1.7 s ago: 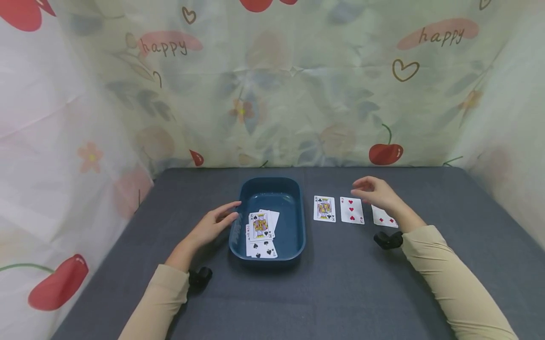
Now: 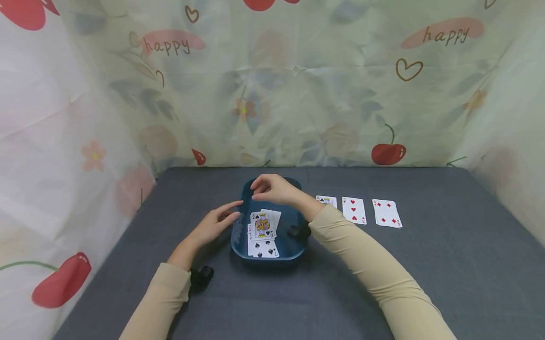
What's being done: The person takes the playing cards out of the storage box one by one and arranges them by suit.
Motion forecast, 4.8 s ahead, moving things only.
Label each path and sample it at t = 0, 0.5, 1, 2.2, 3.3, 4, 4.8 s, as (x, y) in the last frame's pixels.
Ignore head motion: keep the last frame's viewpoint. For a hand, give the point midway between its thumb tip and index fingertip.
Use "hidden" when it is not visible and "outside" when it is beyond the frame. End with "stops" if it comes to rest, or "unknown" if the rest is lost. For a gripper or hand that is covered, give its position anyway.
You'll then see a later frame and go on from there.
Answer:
king of spades card: (262, 226) (262, 226) (262, 226) (265, 226) (263, 215) (275, 200) (304, 197)
right hand: (254, 193) (252, 198) (256, 208) (259, 215) (260, 205) (272, 187) (300, 182)

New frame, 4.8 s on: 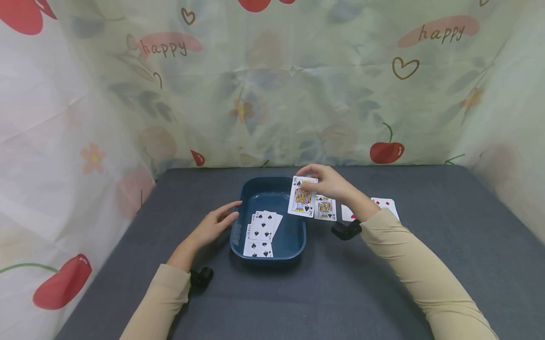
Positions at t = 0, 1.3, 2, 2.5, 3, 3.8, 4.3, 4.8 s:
king of spades card: (302, 196) (332, 223) (328, 238) (325, 242) stops
right hand: (298, 181) (325, 204) (321, 220) (322, 219) (317, 210) (283, 195) (263, 195) (253, 197)

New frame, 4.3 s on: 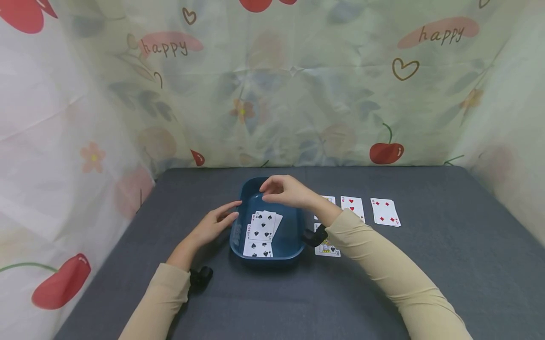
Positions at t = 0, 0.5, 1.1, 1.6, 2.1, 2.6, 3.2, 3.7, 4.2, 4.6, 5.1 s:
five of spades card: (263, 225) (263, 225) (263, 225) (263, 225) (263, 225) (264, 225) (260, 211) (261, 204) (280, 200) (296, 199) (319, 202)
right hand: (263, 195) (253, 196) (252, 203) (256, 208) (260, 213) (263, 212) (259, 199) (262, 190) (280, 184) (297, 183) (320, 186)

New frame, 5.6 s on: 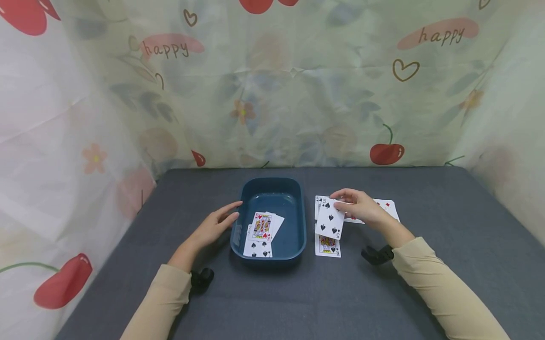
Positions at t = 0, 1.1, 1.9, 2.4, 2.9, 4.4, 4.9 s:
five of spades card: (330, 217) (326, 238) (328, 234) stops
right hand: (330, 201) (324, 221) (319, 213) (305, 199) (281, 196) (256, 212) (260, 217)

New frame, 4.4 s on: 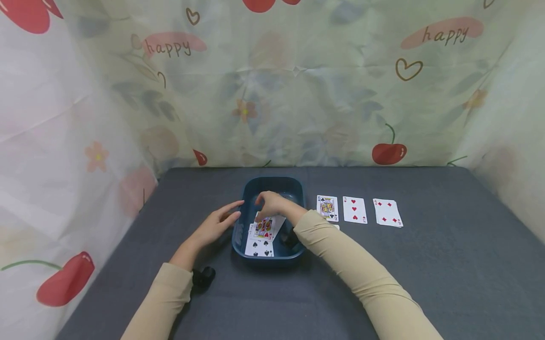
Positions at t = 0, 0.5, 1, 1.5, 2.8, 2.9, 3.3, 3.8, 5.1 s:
king of hearts card: (264, 226) (265, 225) (265, 224) (262, 218) (299, 200) (304, 200) (321, 201) (344, 199) (356, 208)
right hand: (257, 211) (261, 216) (264, 214) (262, 209) (299, 186) (304, 186) (319, 186) (342, 185) (355, 195)

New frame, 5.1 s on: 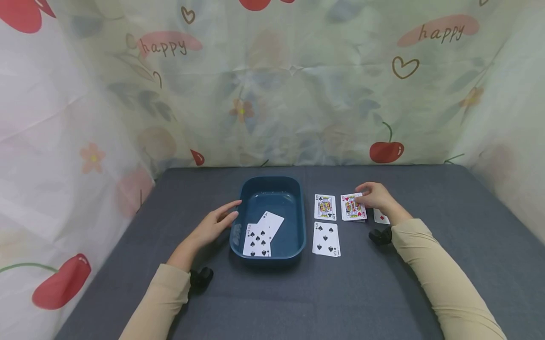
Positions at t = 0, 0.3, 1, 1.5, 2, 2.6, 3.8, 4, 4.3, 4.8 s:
seven of spades card: (257, 239) (257, 239) (257, 239) (257, 239) (257, 239) (257, 239) (261, 242) (262, 241) (260, 239) (266, 225)
right hand: (353, 194) (353, 196) (339, 188) (307, 187) (274, 193) (253, 207) (256, 230) (256, 228) (256, 224) (260, 207)

